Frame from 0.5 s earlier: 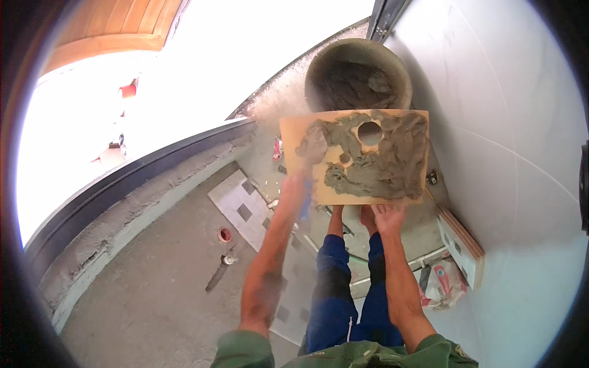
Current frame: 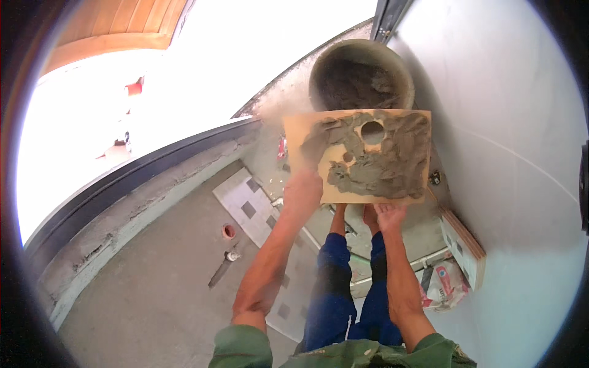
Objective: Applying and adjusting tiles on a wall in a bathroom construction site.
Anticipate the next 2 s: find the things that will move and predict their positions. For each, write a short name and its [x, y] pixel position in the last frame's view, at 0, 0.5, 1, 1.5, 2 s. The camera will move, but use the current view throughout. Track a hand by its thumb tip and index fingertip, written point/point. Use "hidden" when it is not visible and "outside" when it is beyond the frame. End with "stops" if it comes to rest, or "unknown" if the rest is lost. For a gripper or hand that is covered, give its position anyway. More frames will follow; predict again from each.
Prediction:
trowel with blue handle: [310, 160] [293, 147] [277, 157] [270, 150] [289, 169]
left hand: [321, 179]/[315, 178] [297, 165]/[296, 168] [279, 165]/[268, 163] [266, 155]/[261, 155] [283, 173]/[288, 173]

